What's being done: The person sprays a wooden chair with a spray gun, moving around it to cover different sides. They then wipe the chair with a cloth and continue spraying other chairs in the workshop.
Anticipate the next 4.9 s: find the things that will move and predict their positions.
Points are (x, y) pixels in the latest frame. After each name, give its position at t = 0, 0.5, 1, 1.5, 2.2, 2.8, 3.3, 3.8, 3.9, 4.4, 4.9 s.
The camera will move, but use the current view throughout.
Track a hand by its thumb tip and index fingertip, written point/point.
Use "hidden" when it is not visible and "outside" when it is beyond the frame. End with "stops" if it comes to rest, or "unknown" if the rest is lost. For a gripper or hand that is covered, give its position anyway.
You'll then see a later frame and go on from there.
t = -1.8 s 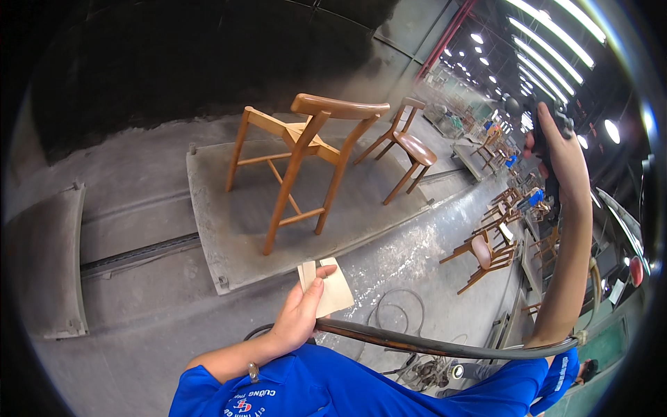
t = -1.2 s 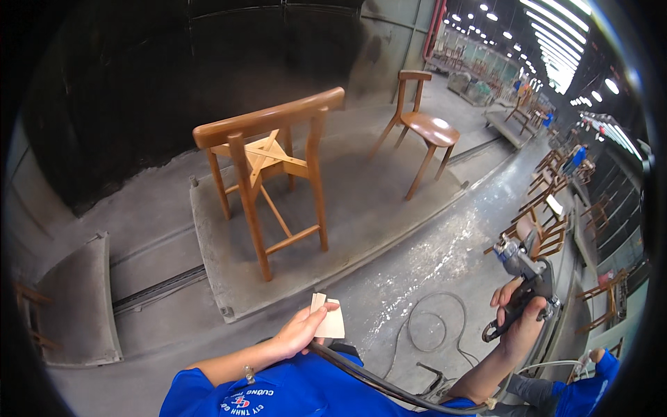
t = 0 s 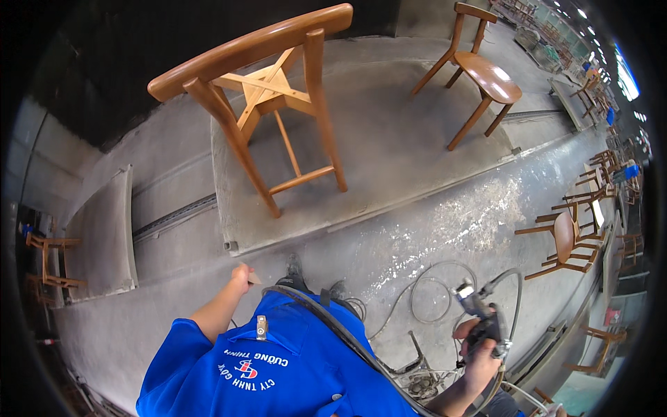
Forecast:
spray gun with hose: (485, 321) (409, 318) (281, 316) (294, 280) (310, 301) (311, 328) (361, 294) (405, 343) (394, 352) (376, 358) (361, 352)
beige sandpaper pieces: (254, 277) (215, 256) (209, 200) (220, 225) (210, 182) (265, 63) (195, 114) (279, 79) (280, 79) (206, 90) (227, 81)
seatless wooden chair frame: (269, 96) (269, 96) (269, 96) (269, 96) (269, 96) (298, 100) (248, 121) (331, 95) (336, 97) (340, 104) (340, 104)
left hand: (247, 265)/(251, 267) (214, 252)/(217, 255) (206, 195)/(210, 199) (218, 219)/(221, 225) (208, 174)/(209, 181) (263, 74)/(268, 66) (203, 122)/(197, 112) (289, 90)/(283, 79) (290, 88)/(283, 77) (200, 92)/(208, 83) (228, 82)/(233, 79)
right hand: (492, 344)/(484, 307) (414, 354)/(414, 299) (227, 339)/(319, 313) (287, 281)/(298, 274) (288, 304)/(316, 307) (301, 333)/(305, 327) (357, 298)/(356, 290) (393, 367)/(394, 342) (373, 380)/(387, 348) (366, 369)/(379, 348) (358, 354)/(350, 351)

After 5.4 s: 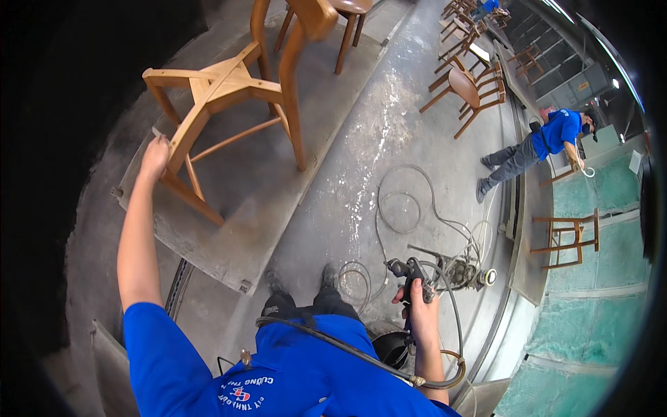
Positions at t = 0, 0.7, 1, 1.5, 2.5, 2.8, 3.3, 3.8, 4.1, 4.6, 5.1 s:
spray gun with hose: (413, 277) (441, 258) (417, 265) (480, 250) (403, 114) (407, 86) (440, 47) (450, 46) (457, 50) (464, 74) (464, 85)
beige sandpaper pieces: (158, 133) (162, 122) (152, 125) (266, 269) (352, 187) (378, 148) (399, 101) (403, 103) (373, 122) (207, 102) (249, 79)
seatless wooden chair frame: (225, 85) (220, 71) (225, 55) (225, 55) (225, 55) (225, 55) (225, 55) (225, 55) (225, 55) (225, 55) (251, 40)
left hand: (164, 136)/(164, 136) (175, 123)/(175, 128) (161, 121)/(166, 123) (265, 265)/(266, 266) (345, 180)/(351, 186) (374, 144)/(375, 149) (399, 97)/(397, 103) (402, 98)/(399, 102) (368, 119)/(367, 123) (204, 94)/(206, 106) (253, 73)/(261, 79)
right hand: (418, 277)/(403, 283) (450, 262)/(433, 265) (426, 271)/(410, 267) (507, 256)/(467, 264) (401, 111)/(403, 125) (408, 81)/(412, 95) (451, 39)/(443, 56) (463, 41)/(453, 57) (473, 48)/(451, 53) (483, 74)/(457, 75) (481, 86)/(459, 95)

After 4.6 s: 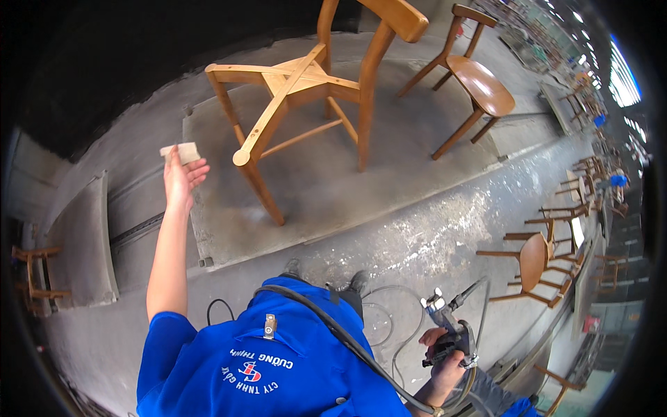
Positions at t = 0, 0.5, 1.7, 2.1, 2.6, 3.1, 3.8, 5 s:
spray gun with hose: (450, 329) (421, 347) (388, 330) (404, 294) (454, 261) (498, 283) (504, 264) (321, 328)
beige sandpaper pieces: (181, 153) (252, 139) (243, 53) (219, 71) (156, 123) (160, 104) (198, 223) (223, 297)
seatless wooden chair frame: (296, 81) (305, 85) (313, 88) (294, 90) (240, 92) (281, 82) stops
left hand: (175, 149)/(187, 152) (257, 136)/(269, 143) (241, 68)/(245, 54) (218, 88)/(222, 72) (165, 141)/(159, 126) (164, 108)/(155, 100) (185, 215)/(191, 213) (216, 290)/(225, 294)
right hand: (460, 361)/(452, 316) (422, 377)/(411, 346) (387, 332)/(379, 326) (407, 293)/(391, 292) (474, 255)/(441, 268) (533, 295)/(479, 282) (521, 267)/(497, 284) (311, 335)/(309, 333)

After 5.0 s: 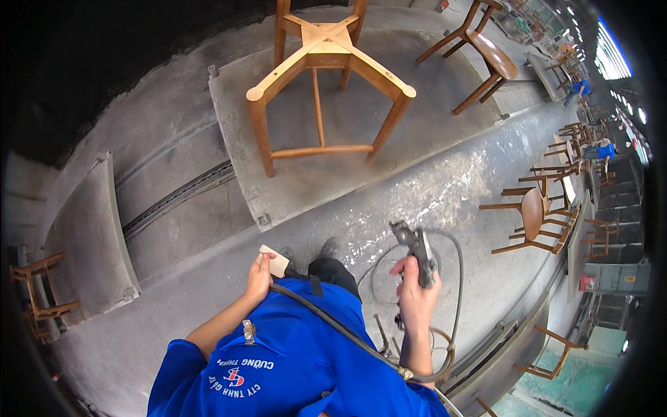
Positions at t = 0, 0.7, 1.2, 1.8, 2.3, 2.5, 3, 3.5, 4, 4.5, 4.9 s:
spray gun with hose: (417, 250) (458, 247) (392, 251) (291, 277) (218, 298) (222, 325) (296, 355) (408, 329) (462, 294) (503, 251) (513, 243)
beige sandpaper pieces: (274, 262) (288, 265) (271, 244) (174, 229) (157, 230) (176, 229) (214, 236) (244, 236) (289, 233) (347, 222) (358, 229)
left hand: (266, 255)/(275, 259) (291, 260)/(293, 266) (272, 250)/(262, 221) (159, 225)/(189, 204) (148, 213)/(169, 203) (172, 216)/(183, 221) (212, 229)/(224, 234) (240, 229)/(245, 239) (290, 225)/(291, 234) (351, 215)/(340, 232) (361, 218)/(352, 235)
right hand: (409, 259)/(405, 259) (477, 261)/(438, 266) (394, 250)/(385, 264) (285, 280)/(289, 278) (212, 301)/(225, 281) (211, 325)/(226, 316) (291, 368)/(292, 347) (433, 351)/(396, 326) (491, 314)/(443, 299) (528, 264)/(488, 249) (529, 262)/(503, 237)

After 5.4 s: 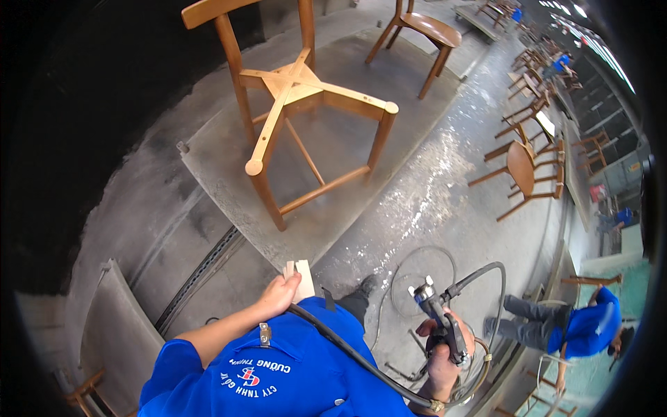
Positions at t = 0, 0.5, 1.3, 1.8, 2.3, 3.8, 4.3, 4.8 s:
spray gun with hose: (441, 319) (391, 367) (357, 360) (285, 295) (181, 263) (110, 218) (209, 229) (476, 146)
beige sandpaper pieces: (299, 280) (269, 282) (251, 279) (223, 267) (203, 275) (186, 277) (201, 276) (279, 268)
left hand: (297, 272)/(295, 286) (267, 275)/(266, 289) (244, 271)/(250, 285) (216, 261)/(230, 269) (193, 267)/(208, 281) (176, 275)/(190, 278) (188, 270)/(203, 275) (272, 266)/(277, 270)
right hand: (439, 347)/(446, 307) (361, 375)/(404, 356) (333, 361)/(369, 347) (276, 302)/(276, 271) (198, 281)/(157, 223) (141, 241)/(81, 196) (205, 244)/(198, 189) (455, 158)/(476, 127)

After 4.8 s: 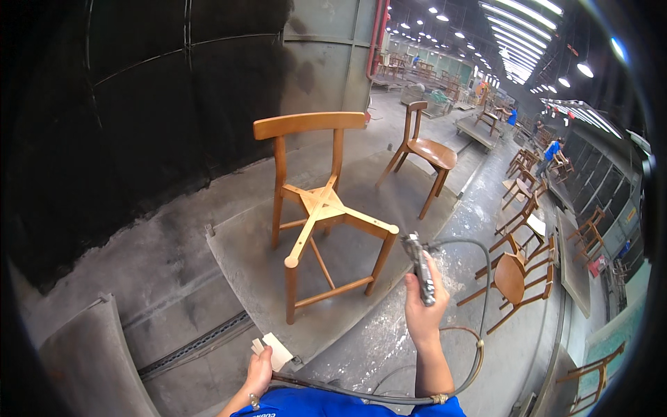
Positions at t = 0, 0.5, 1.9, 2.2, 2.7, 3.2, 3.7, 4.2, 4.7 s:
spray gun with hose: (420, 267) (462, 242) (452, 211) (439, 214) (446, 189) (449, 181) (463, 108) (421, 44) (519, 119)
beige sandpaper pieces: (273, 350) (318, 331) (402, 273) (401, 274) (396, 269) (392, 268) (393, 220) (399, 218) (417, 230)
left hand: (268, 346)/(270, 352) (314, 322)/(320, 332) (401, 266)/(399, 276) (400, 268)/(399, 278) (396, 265)/(396, 274) (391, 263)/(392, 270) (395, 219)/(395, 219) (399, 215)/(404, 212) (417, 227)/(423, 230)
right hand: (404, 276)/(421, 254) (453, 251)/(463, 232) (451, 210)/(452, 220) (440, 215)/(440, 223) (452, 187)/(442, 194) (458, 180)/(444, 187) (476, 107)/(453, 108) (411, 26)/(413, 47) (523, 109)/(516, 124)

